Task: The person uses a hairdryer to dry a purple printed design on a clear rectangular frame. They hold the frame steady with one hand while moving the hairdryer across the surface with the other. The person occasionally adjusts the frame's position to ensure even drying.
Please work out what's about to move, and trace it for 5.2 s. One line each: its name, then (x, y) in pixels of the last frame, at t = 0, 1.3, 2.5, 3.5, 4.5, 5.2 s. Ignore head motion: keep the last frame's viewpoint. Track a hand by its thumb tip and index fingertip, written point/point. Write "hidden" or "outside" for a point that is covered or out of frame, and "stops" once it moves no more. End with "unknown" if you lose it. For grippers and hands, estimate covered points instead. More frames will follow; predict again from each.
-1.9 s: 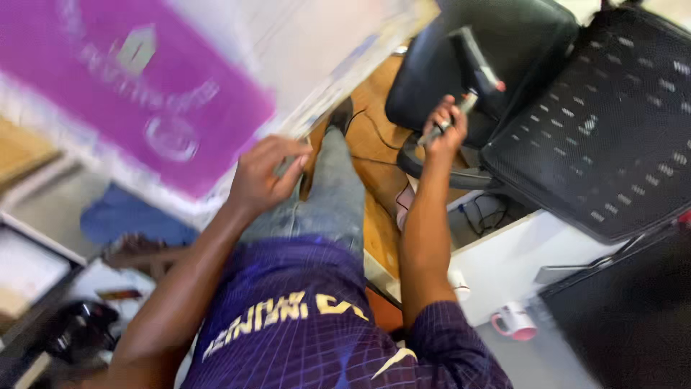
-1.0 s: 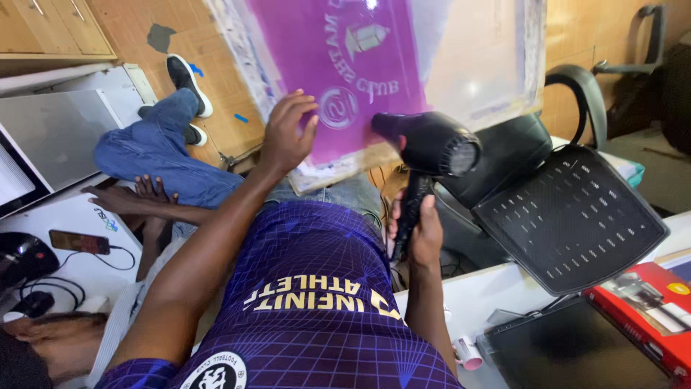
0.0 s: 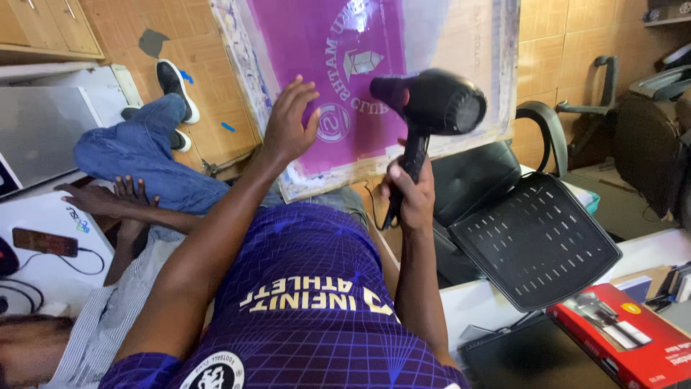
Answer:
black hairdryer: (429, 110) (415, 20) (371, 100) (423, 148) (396, 105) (420, 79)
screen printing frame with purple design: (373, 65) (366, 53) (366, 56) (368, 57) (363, 65) (367, 38)
left hand: (317, 109)/(319, 96) (312, 98)/(304, 70) (297, 100)/(294, 77) (264, 128)/(266, 127) (216, 44)/(223, 77) outside/(221, 23)
right hand: (392, 168)/(399, 141) (381, 89)/(397, 97) (350, 156)/(360, 158) (390, 195)/(395, 196) (363, 156)/(370, 156) (371, 126)/(383, 121)

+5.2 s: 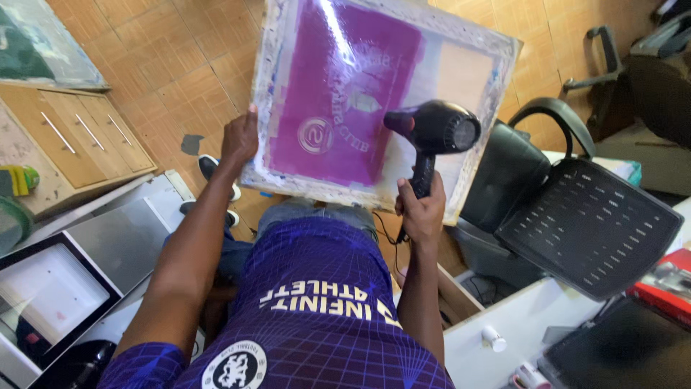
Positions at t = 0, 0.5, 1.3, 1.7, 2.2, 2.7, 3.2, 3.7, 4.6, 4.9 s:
black hairdryer: (434, 133) (429, 112) (383, 96) (390, 151) (411, 163) (422, 159) (414, 142) (404, 157) (437, 88) (435, 75)
left hand: (251, 103)/(258, 128) (244, 107)/(246, 121) (343, 159)/(338, 151) (339, 164)/(335, 153) (355, 157)/(354, 144) (364, 163)/(363, 148) (362, 165)/(360, 149) (363, 174)/(350, 131) (350, 166)/(330, 124) (346, 162)/(320, 124)
right hand: (404, 180)/(412, 172) (410, 164)/(414, 156) (371, 154)/(386, 154) (372, 198)/(379, 201) (389, 211)/(398, 208) (399, 204)/(403, 204) (393, 190)/(398, 191) (388, 203)/(398, 199) (413, 141)/(419, 134) (412, 129)/(418, 125)

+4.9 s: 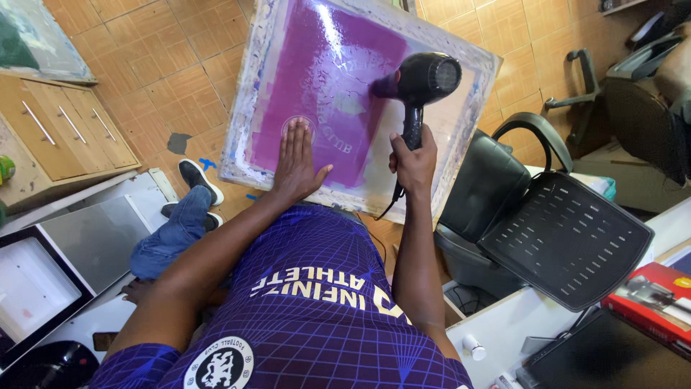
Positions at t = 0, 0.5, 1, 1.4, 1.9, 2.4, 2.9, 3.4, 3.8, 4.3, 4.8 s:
black hairdryer: (419, 84) (422, 58) (415, 26) (403, 16) (384, 27) (350, 43) (330, 82) (331, 94) (319, 112) (299, 104) (307, 134)
left hand: (331, 166)/(308, 127) (327, 164)/(300, 127) (325, 162)/(298, 125) (323, 161)/(296, 125) (322, 160)/(296, 125) (320, 162)/(296, 127) (316, 161)/(289, 126) (296, 155)/(268, 119) (294, 146)/(264, 110) (278, 152)/(250, 117) (243, 147)/(255, 140)
right hand: (396, 135)/(402, 131) (395, 112)/(401, 112) (387, 85)/(396, 86) (372, 76)/(382, 80) (357, 90)/(372, 87) (334, 109)/(345, 108) (321, 142)/(333, 133) (321, 152)/(334, 140) (309, 169)/(316, 162) (288, 165)/(296, 155) (301, 187)/(311, 174)

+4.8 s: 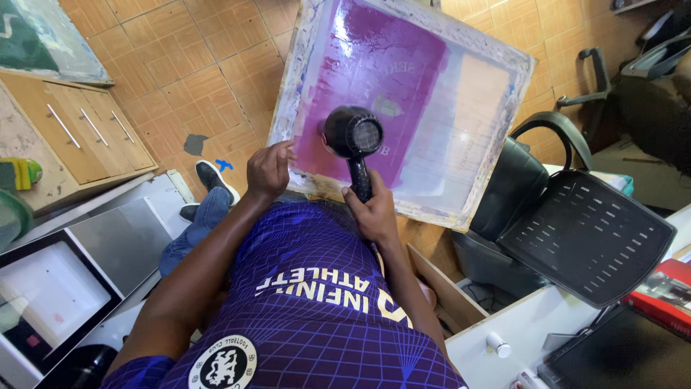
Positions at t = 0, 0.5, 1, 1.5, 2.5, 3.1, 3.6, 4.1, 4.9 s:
black hairdryer: (352, 137) (350, 144) (395, 162) (417, 151) (474, 104) (479, 63) (462, 31) (417, 14) (378, 14)
left hand: (284, 151)/(295, 143) (277, 128)/(290, 128) (335, 154)/(337, 136) (347, 156)/(345, 135) (368, 136)/(365, 109) (364, 137)/(359, 110) (359, 136)/(353, 109) (358, 138)/(351, 111) (359, 148)/(351, 123)
right hand: (346, 190)/(355, 177) (344, 195)/(353, 186) (377, 211)/(381, 205) (394, 195)/(396, 196) (438, 148)/(446, 141) (440, 115)/(447, 112) (425, 92)/(435, 85) (387, 80)/(402, 74) (359, 87)/(372, 71)

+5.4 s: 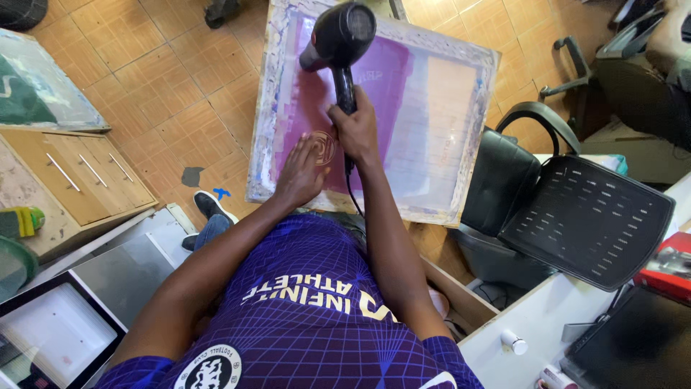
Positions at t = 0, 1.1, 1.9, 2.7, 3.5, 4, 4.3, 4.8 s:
black hairdryer: (339, 41) (340, 144) (409, 181) (417, 185) (417, 130) (429, 100) (423, 89) (432, 63)
left hand: (330, 171)/(319, 146) (321, 174)/(298, 142) (334, 186)/(326, 154) (354, 192)/(350, 160) (352, 203)/(355, 174) (350, 206)/(353, 179) stops
right hand: (330, 108)/(337, 100) (342, 199)/(347, 181) (386, 224)/(392, 222) (390, 222)/(395, 228) (393, 177)/(398, 176) (404, 151)/(409, 144) (399, 140)/(405, 135) (406, 116)/(412, 109)

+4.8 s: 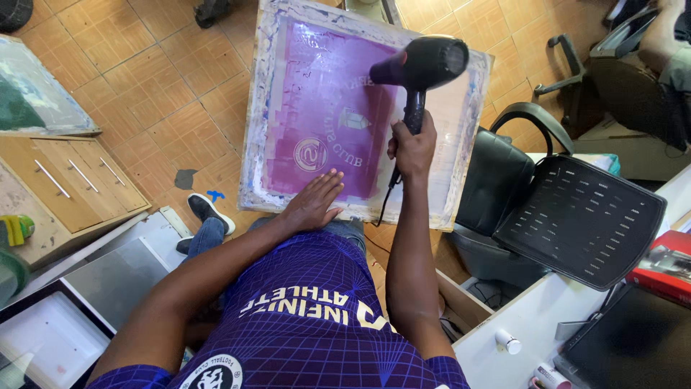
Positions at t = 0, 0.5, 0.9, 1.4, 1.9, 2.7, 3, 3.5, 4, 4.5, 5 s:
black hairdryer: (422, 69) (396, 76) (371, 113) (347, 144) (335, 154) (403, 183) (408, 163) (411, 113) (411, 72) (362, 33) (338, 15)
left hand: (341, 211)/(343, 186) (340, 208)/(342, 187) (340, 207)/(341, 182) (328, 207)/(333, 193) (303, 186)/(290, 163) (341, 187)/(330, 146) (345, 196)/(335, 154) (339, 190)/(324, 152) (336, 188)/(318, 152) (327, 184)/(306, 151) (309, 182)/(285, 148)
right hand: (397, 122)/(403, 115) (374, 130)/(383, 130) (353, 166)/(361, 163) (338, 195)/(347, 185) (332, 206)/(341, 196) (378, 226)/(383, 223) (380, 203)/(385, 203) (384, 159)/(390, 157) (383, 125)/(393, 124) (348, 97)/(361, 95) (332, 68)/(339, 63)

